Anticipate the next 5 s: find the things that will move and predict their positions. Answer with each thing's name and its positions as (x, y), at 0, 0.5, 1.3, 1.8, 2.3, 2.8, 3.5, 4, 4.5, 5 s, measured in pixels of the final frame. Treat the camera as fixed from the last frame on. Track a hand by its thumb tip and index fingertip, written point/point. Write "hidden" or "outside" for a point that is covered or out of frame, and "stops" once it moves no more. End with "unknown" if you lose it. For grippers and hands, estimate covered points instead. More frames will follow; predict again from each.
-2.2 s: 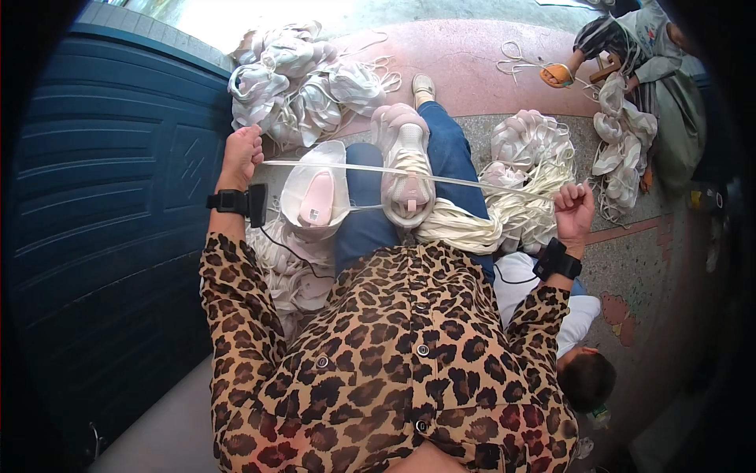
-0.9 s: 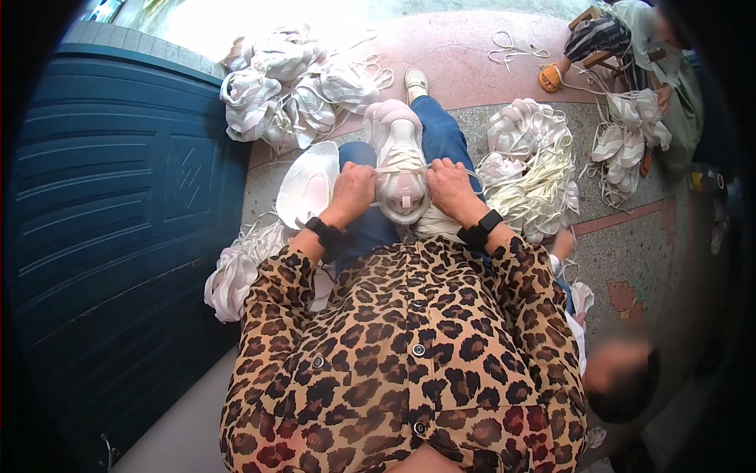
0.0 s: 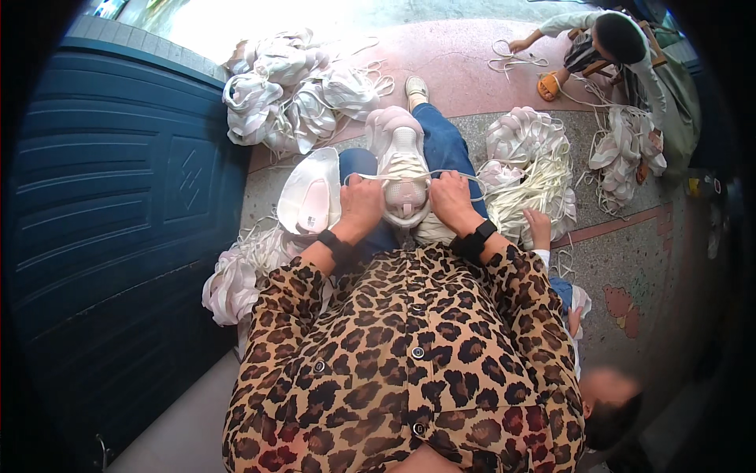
pink and white shoe upper: (310, 195) (310, 195) (310, 195) (315, 215) (338, 212) (406, 191) (405, 196) (404, 183) (399, 174) (400, 176)
stack of unlaced shoe uppers: (304, 206) (304, 206) (304, 206) (293, 228) (309, 216) (309, 200) (309, 190) stops
left hand: (381, 192)/(378, 190) (387, 201)/(386, 195) (298, 164)/(286, 157) (306, 255)/(301, 247) (328, 214)/(336, 209) (382, 246)/(382, 213) (395, 245)/(406, 227) (404, 230)/(423, 212) (404, 223)/(420, 209) (368, 158)/(371, 153)
right hand: (435, 192)/(435, 191) (426, 194)/(426, 192) (450, 133)/(456, 120) (305, 245)/(335, 246) (336, 226)/(355, 240) (440, 171)/(425, 162) (447, 192)/(420, 195) (423, 204)/(435, 191) (421, 200)/(432, 195) (398, 154)/(400, 148)

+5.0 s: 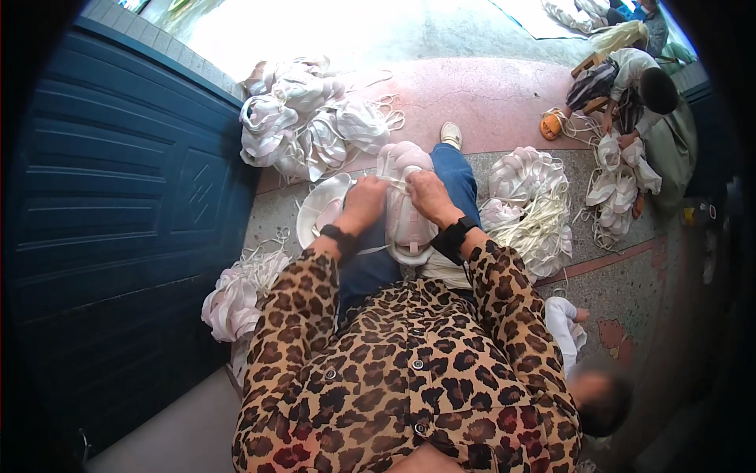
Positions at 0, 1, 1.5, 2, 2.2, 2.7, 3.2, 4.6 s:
pink and white shoe upper: (410, 213) (419, 223) (422, 226) (414, 219) stops
white shoelace: (397, 183) (421, 198) (430, 210) (419, 196) (428, 188) (429, 187) (413, 195) (411, 195)
left hand: (382, 194)/(385, 189) (245, 147)/(255, 135) (120, 185)/(128, 182) (407, 204)/(407, 206) (421, 193)/(418, 200) (426, 194)/(426, 199) (394, 199)/(389, 200) (398, 202)/(394, 202)
right hand: (409, 191)/(411, 186) (666, 196)/(666, 184) (692, 207)/(690, 194) (440, 211)/(436, 209) (441, 200)/(438, 196) (433, 197)/(433, 195) (430, 206)/(435, 201) (407, 218)/(402, 216)

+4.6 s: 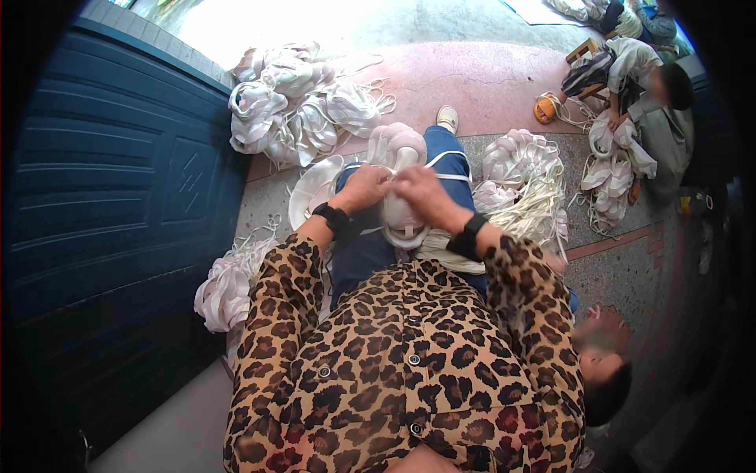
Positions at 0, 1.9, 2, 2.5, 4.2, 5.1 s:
white shoelace: (402, 175) (416, 174) (414, 176) (403, 175) (432, 187) hidden
left hand: (389, 183)/(384, 182) (418, 187)/(418, 181) (416, 190)/(417, 183) (375, 164)/(382, 160) (389, 168)/(392, 165) (415, 157)/(410, 160)
right hand: (398, 198)/(392, 196) (428, 178)/(416, 174) stops

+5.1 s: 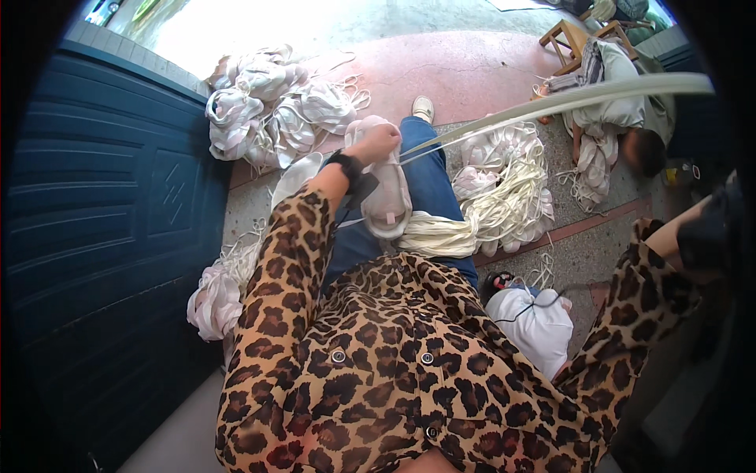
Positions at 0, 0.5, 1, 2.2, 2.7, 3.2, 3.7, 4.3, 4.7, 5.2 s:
white shoelace: hidden hidden (427, 109) (382, 167) stops
left hand: (395, 146)/(390, 150) (321, 116)/(329, 129) (428, 147)/(429, 139) (353, 171)/(355, 179) (366, 177)/(365, 183) (360, 177)/(360, 181) (361, 171)/(362, 173) (372, 174)/(367, 178) (375, 189)/(368, 184) (370, 184)/(370, 182)

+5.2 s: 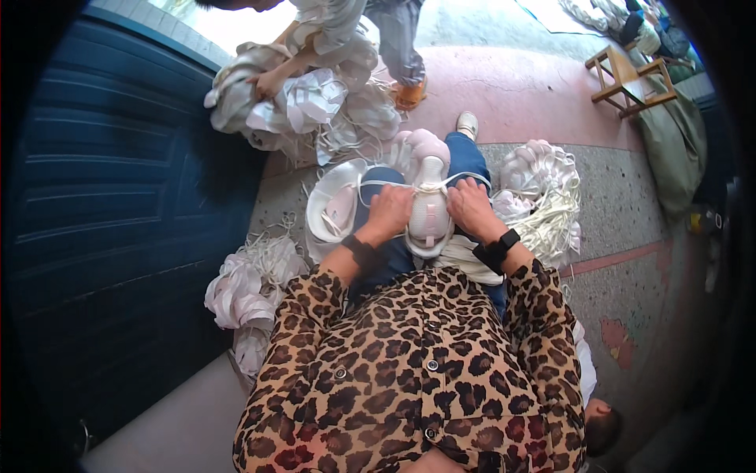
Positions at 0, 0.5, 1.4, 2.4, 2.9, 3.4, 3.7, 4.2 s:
pink and white shoe upper: (429, 210) (432, 214) (432, 217) (426, 211) (430, 210) (447, 222) stops
white shoelace: (430, 187) (443, 185) (467, 202) (432, 184) (439, 195) (470, 190) (450, 195) (440, 190)
left hand: (411, 200)/(411, 198) (435, 187)/(428, 184) (455, 189)/(451, 176) (413, 178)/(412, 171) (408, 174)/(410, 165) (481, 211)/(482, 207) (371, 139)/(379, 161) (234, 115)/(246, 114)
right hand: (452, 205)/(455, 201) (451, 202)/(450, 200) (686, 208)/(689, 202) (430, 202)/(429, 201) (546, 173)/(549, 194) unknown

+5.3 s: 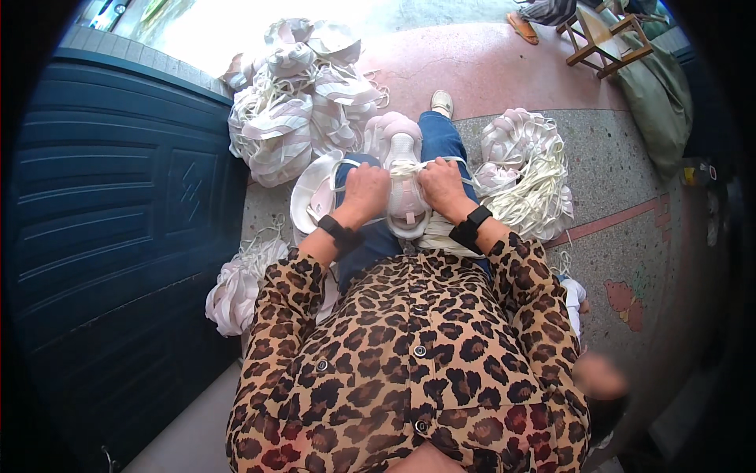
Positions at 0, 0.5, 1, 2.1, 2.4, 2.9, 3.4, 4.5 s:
white shoelace: (404, 169) (405, 170) (416, 167) (404, 167) (403, 168) (400, 173) (445, 176) (409, 172)
left hand: (386, 184)/(380, 186) (392, 196)/(384, 188) (414, 172)/(408, 165) (383, 173)/(386, 162) (379, 168)/(380, 158) (382, 166)/(385, 164) (397, 185)/(390, 185) (398, 184)/(396, 183)
right hand: (426, 183)/(426, 183) (422, 190)/(432, 187) (424, 188)/(424, 187) (410, 177)/(410, 181) (392, 189)/(395, 185) (682, 150)/(681, 160) (673, 166)/(668, 173) (431, 208)/(431, 207)

